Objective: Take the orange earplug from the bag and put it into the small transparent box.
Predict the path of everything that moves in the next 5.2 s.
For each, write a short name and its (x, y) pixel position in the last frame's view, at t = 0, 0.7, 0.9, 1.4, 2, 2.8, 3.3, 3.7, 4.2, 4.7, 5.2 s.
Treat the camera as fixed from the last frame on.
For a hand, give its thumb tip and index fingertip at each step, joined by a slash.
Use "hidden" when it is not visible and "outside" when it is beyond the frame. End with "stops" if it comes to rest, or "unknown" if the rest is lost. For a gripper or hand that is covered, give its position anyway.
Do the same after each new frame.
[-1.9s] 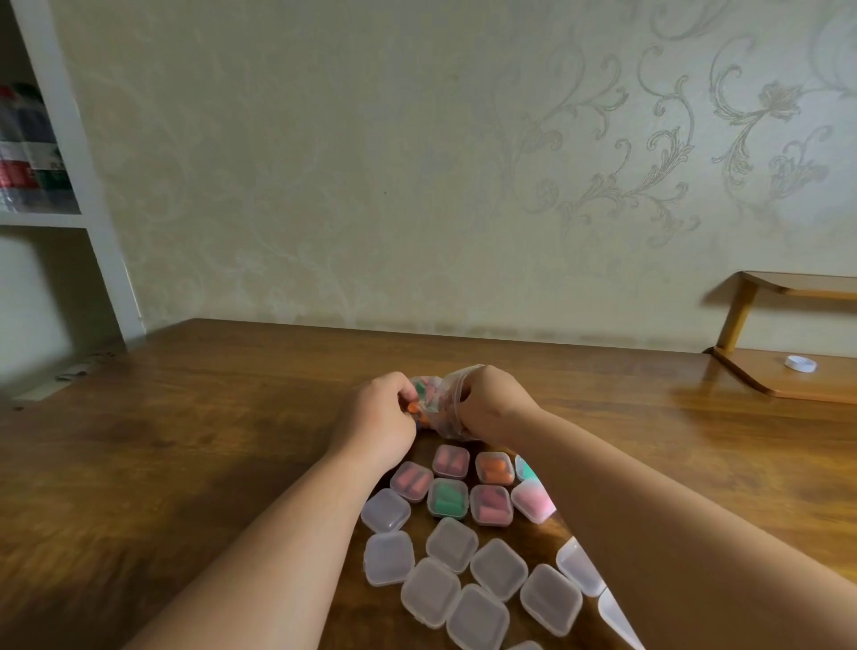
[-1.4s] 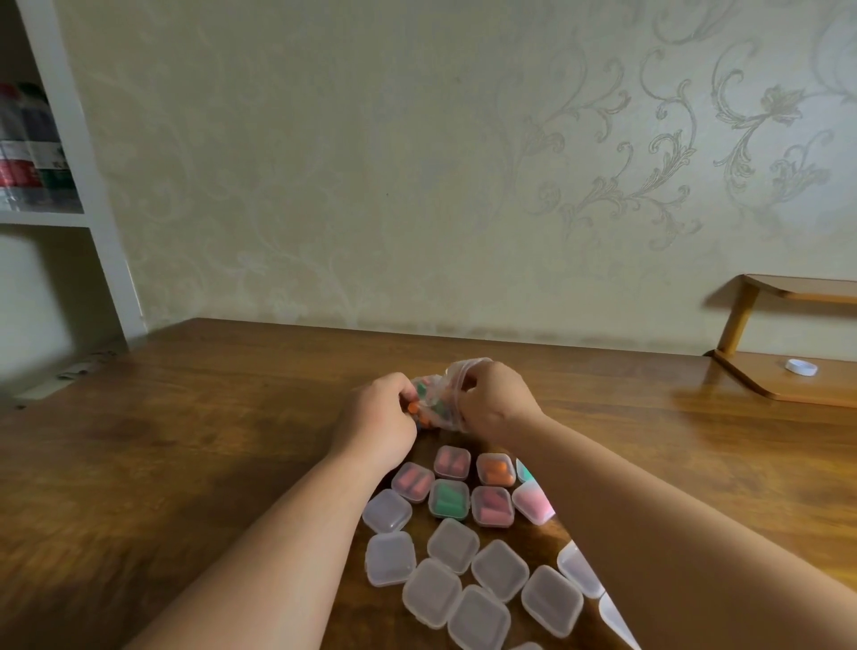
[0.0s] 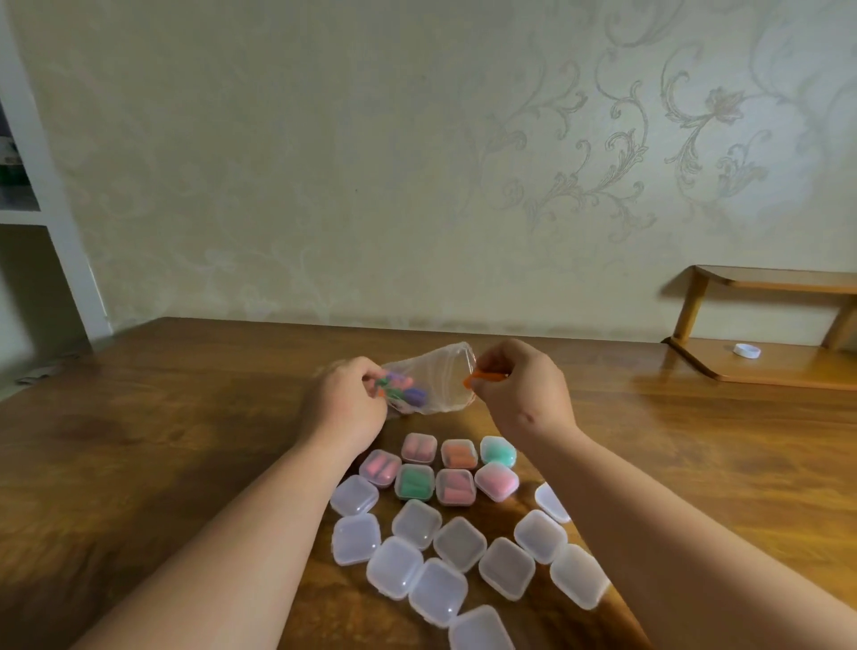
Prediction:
pair of orange earplugs: (483, 378) (493, 401) (488, 399) (487, 416) (522, 401) (532, 393) (500, 419) (495, 424) stops
small transparent box: (552, 503) (552, 503) (552, 503) (552, 503) (552, 503) (552, 480) (465, 410) (463, 397) (465, 395) (469, 406) (467, 393)
left hand: (374, 390)/(383, 368) (476, 407)/(485, 396) (471, 403)/(478, 393) (476, 407)/(483, 390) (506, 440)/(518, 446) (551, 474)/(543, 500) (476, 418)/(503, 381) (466, 417)/(479, 371) (464, 415)/(477, 359) (459, 414)/(486, 372) (455, 404)/(478, 369)
right hand: (470, 372)/(473, 355) (486, 401)/(493, 393) (511, 398)/(500, 388) (488, 416)/(491, 394) (531, 392)/(525, 386) (542, 383)/(539, 380) (508, 404)/(502, 396) (509, 415)/(491, 409) (501, 383)/(488, 407) (485, 404)/(486, 407) (498, 403)/(488, 404)

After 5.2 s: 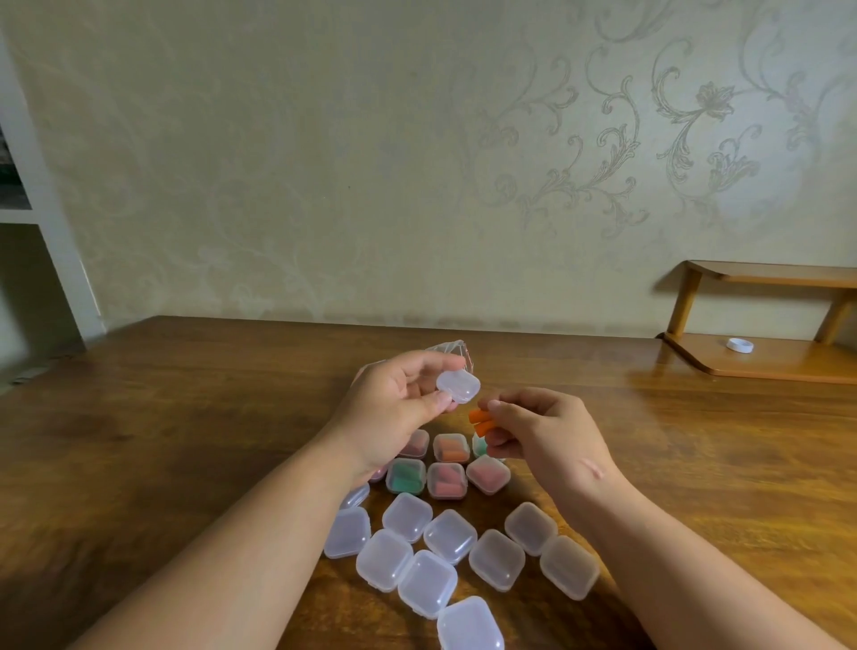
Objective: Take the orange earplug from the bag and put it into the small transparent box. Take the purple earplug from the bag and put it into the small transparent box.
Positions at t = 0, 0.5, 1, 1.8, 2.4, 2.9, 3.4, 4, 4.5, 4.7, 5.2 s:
pair of orange earplugs: (482, 421) (471, 429) (468, 436) (478, 433) (507, 384) (466, 394) (469, 400) (483, 402) (492, 393) (512, 409) (511, 461)
small transparent box: (458, 386) (462, 398) (457, 393) (465, 402) (452, 399) (447, 395) (450, 396) (476, 399) (492, 393) (512, 409) (511, 460)
left hand: (446, 397)/(469, 362) (461, 415)/(465, 390) (463, 416)/(461, 383) (465, 394)/(469, 349) (464, 412)/(472, 367) (462, 413)/(472, 369) (466, 415)/(473, 372) (454, 399)/(470, 376) (437, 364)/(446, 357) (420, 367)/(432, 357) (353, 371)/(383, 350)
right hand: (488, 396)/(478, 397) (474, 395)/(464, 410) (471, 393)/(455, 420) (475, 406)/(470, 415) (516, 382)/(512, 376) (472, 394)/(471, 386) (476, 383)/(496, 379) (489, 387)/(494, 381) (497, 375)/(501, 379) (510, 390)/(515, 389) (504, 408)/(504, 404)

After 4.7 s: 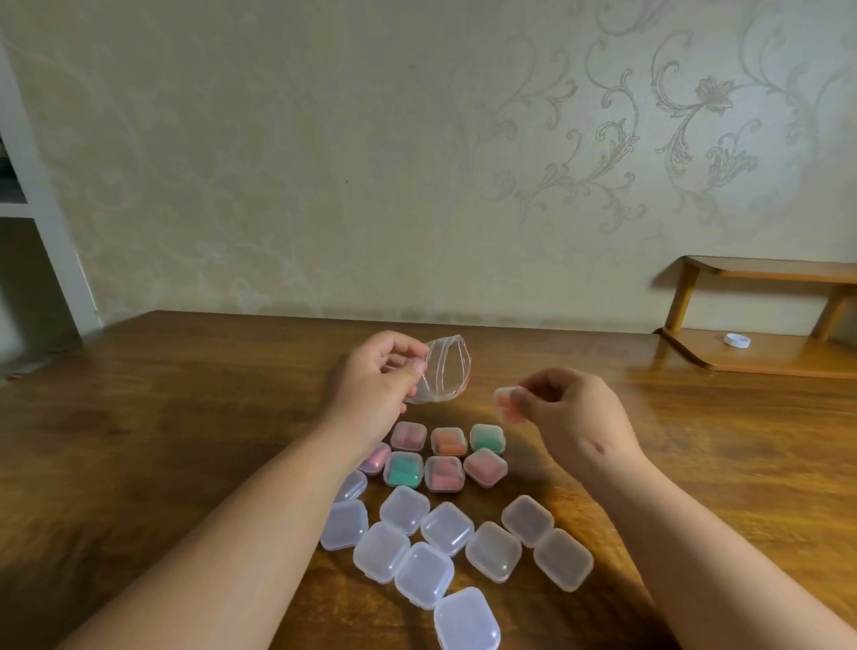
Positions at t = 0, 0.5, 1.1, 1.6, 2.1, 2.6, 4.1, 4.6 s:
clear plastic bag of colored earplugs: (431, 370) (431, 370) (406, 364) (387, 369) (382, 366) (380, 386) (387, 370) (391, 376)
pair of orange earplugs: (509, 403) (507, 455) stops
small transparent box: (509, 403) (507, 454) stops
left hand: (418, 361)/(429, 351) (351, 365)/(380, 345) (374, 389)/(385, 346) (371, 388)/(378, 334) (370, 383)/(375, 332) (364, 374)/(349, 366) (367, 341)/(375, 341) (364, 343)/(369, 341)
right hand: (507, 384)/(513, 383) (502, 402)/(501, 398) (470, 371)/(443, 361) (400, 391)/(415, 393) (406, 373)/(413, 368) (417, 393)/(417, 389) (415, 367)/(416, 357) (422, 373)/(419, 373)

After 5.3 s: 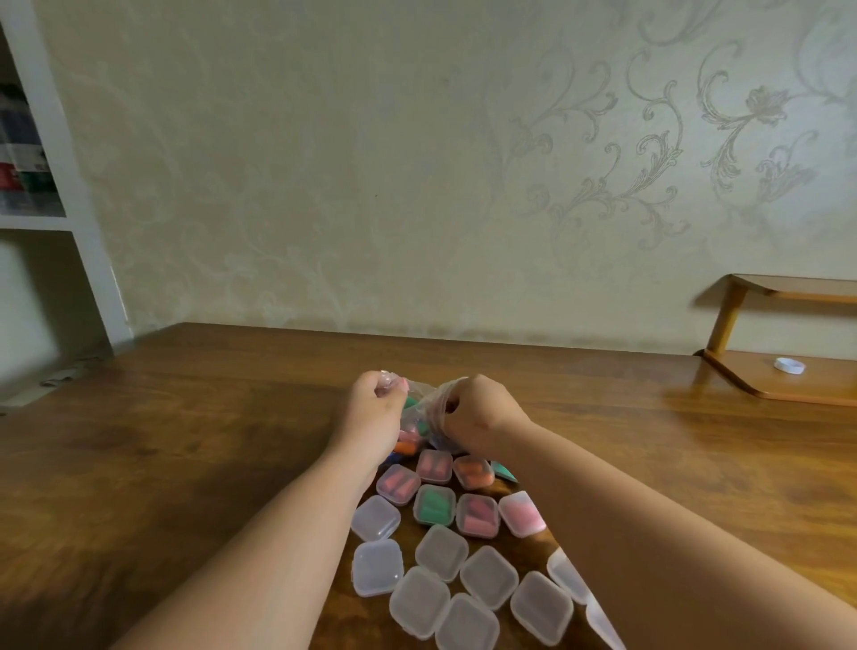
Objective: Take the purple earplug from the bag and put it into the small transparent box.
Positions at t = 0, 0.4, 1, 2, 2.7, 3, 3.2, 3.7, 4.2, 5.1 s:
clear plastic bag of colored earplugs: (420, 415) (420, 416) (428, 410) (449, 415) stops
pair of purple earplugs: hidden hidden hidden (505, 430) (512, 418) (507, 420) (509, 428) (531, 423) (550, 420) (532, 432)
small transparent box: (569, 574) (569, 574) (569, 574) (569, 574) (569, 574) (569, 574) (569, 574) (569, 574) (574, 569) (493, 424)
left hand: (402, 375)/(396, 370) (378, 392)/(400, 390) (390, 410)/(404, 389) (492, 421)/(514, 411) (489, 402)/(497, 397) (488, 406)/(492, 398) (495, 415)/(501, 409) (512, 426)/(514, 421) (580, 552)/(582, 528) (496, 439)/(511, 423)
right hand: (441, 418)/(448, 419) (445, 416)/(444, 422) (430, 407)/(441, 409) (512, 427)/(509, 438) (523, 433)/(521, 399) (523, 434)/(520, 415) (514, 437)/(520, 410) (541, 414)/(538, 409) (560, 406)/(559, 407) (546, 425)/(532, 420)

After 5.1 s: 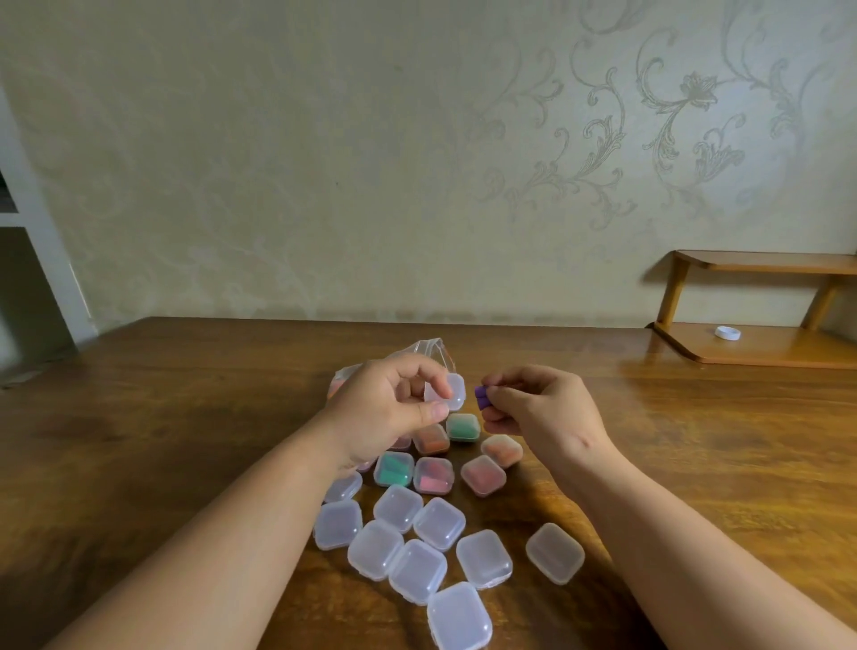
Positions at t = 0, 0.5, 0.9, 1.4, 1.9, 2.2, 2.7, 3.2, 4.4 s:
pair of purple earplugs: (482, 397) (464, 420) (467, 410) (465, 412) (465, 416) (468, 405) (461, 378) (452, 385) (459, 386)
left hand: (448, 404)/(458, 387) (438, 409)/(463, 362) (446, 394)/(456, 356) (451, 393)/(459, 364) (445, 377)/(452, 356) (423, 385)/(456, 366) (451, 402)/(454, 363) (455, 404)/(456, 366) (446, 372)/(452, 350)
right hand: (495, 390)/(481, 386) (457, 396)/(458, 405) (473, 390)/(460, 393) (462, 381)/(455, 400) (462, 391)/(459, 396) (472, 386)/(466, 386) (469, 379)/(471, 372) (459, 375)/(456, 367) (462, 373)/(465, 367)

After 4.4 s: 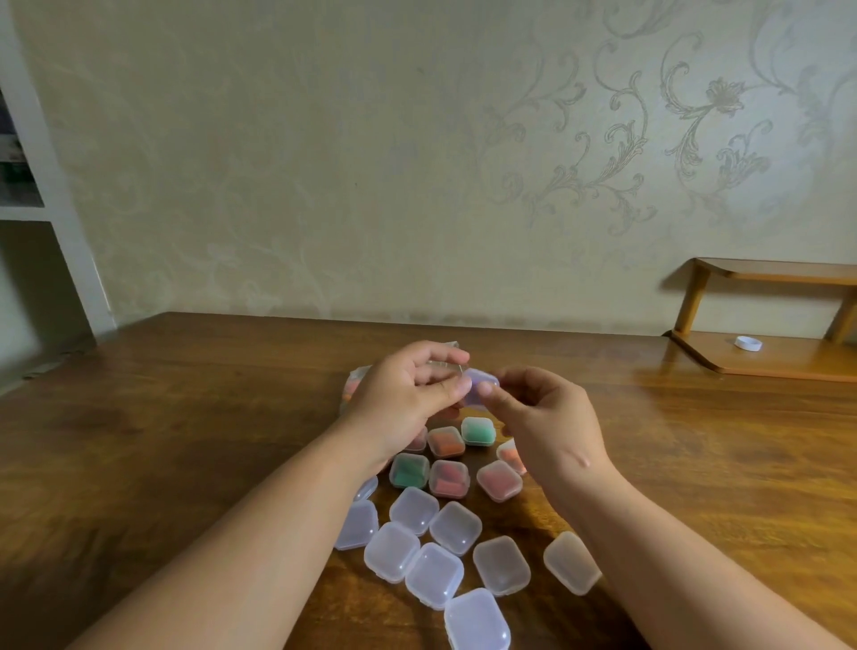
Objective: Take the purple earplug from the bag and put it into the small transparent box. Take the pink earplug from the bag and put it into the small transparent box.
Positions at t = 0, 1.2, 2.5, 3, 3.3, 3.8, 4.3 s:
pair of purple earplugs: (477, 390) (471, 460) stops
small transparent box: (477, 387) (471, 459) stops
pair of pink earplugs: hidden hidden hidden (404, 379) (454, 377) (481, 397) (481, 396)
left hand: (465, 376)/(471, 353) (371, 391)/(375, 367) (370, 378)/(375, 369) (368, 384)/(371, 375) (373, 388)/(373, 370) (479, 392)/(477, 385) (472, 406)/(467, 386)
right hand: (481, 377)/(483, 371) (473, 381)/(444, 376) (417, 373)/(409, 378) (413, 373)/(415, 370) (445, 370)/(455, 371) (483, 393)/(483, 389) (501, 383)/(498, 378)

